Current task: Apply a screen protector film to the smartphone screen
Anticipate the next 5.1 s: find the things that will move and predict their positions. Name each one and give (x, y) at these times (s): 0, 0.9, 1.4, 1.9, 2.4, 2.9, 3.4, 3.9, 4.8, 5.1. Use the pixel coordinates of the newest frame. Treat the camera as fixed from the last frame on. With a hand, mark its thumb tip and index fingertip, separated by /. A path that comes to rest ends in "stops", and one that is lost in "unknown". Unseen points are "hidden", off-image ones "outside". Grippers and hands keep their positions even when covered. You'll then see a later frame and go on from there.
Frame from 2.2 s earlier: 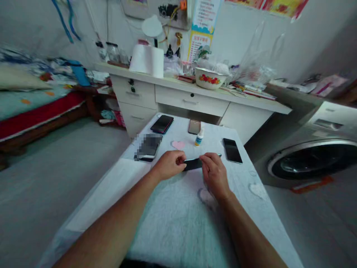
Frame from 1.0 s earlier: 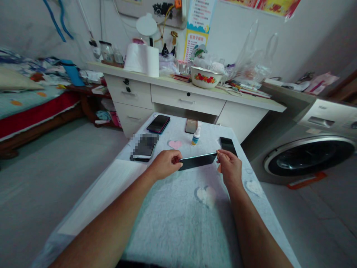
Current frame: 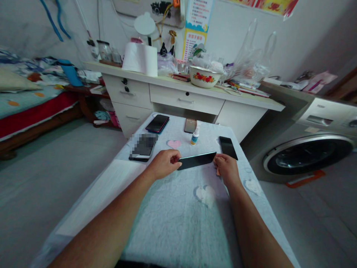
right hand: (216, 158)/(213, 157) (216, 159)/(213, 157) (216, 160)/(212, 160) (219, 153)/(217, 152) (217, 154)/(212, 152) (204, 158)/(199, 155) (211, 156)/(206, 154) (214, 154)/(210, 152) (201, 159)/(194, 156) (203, 158)/(197, 155)

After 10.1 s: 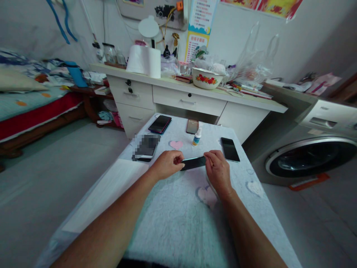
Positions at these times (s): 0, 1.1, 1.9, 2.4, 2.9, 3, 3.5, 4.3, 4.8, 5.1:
right hand: (208, 158)/(203, 155) (204, 159)/(199, 156) (197, 163)/(191, 160) (194, 165)/(186, 162) (192, 165)/(185, 162) (192, 165)/(184, 163) (190, 165)/(184, 163) (190, 166)/(183, 163) (194, 164)/(187, 162) (192, 164)/(186, 162)

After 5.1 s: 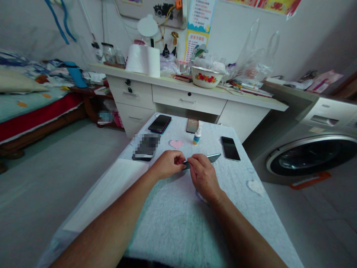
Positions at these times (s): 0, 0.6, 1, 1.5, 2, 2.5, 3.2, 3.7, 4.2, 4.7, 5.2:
right hand: (192, 164)/(185, 161) (188, 166)/(181, 163) (190, 165)/(183, 162) (192, 164)/(185, 161) (192, 163)/(185, 161) (187, 165)/(181, 162) (190, 164)/(184, 162) (186, 166)/(178, 163) (192, 163)/(184, 160) (186, 166)/(177, 163) (195, 163)/(187, 159)

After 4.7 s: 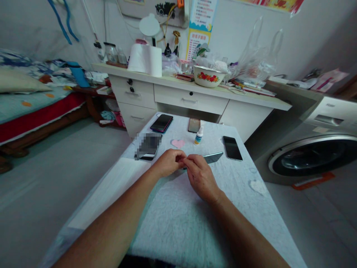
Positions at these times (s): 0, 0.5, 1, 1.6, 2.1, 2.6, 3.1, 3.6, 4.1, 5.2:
right hand: (188, 165)/(180, 163) (197, 162)/(189, 158) (205, 158)/(198, 154) (207, 157)/(201, 154) (199, 160)/(192, 157) (209, 156)/(204, 152) (215, 154)/(210, 151) (216, 152)/(211, 151) (218, 152)/(214, 150) (219, 151)/(215, 150)

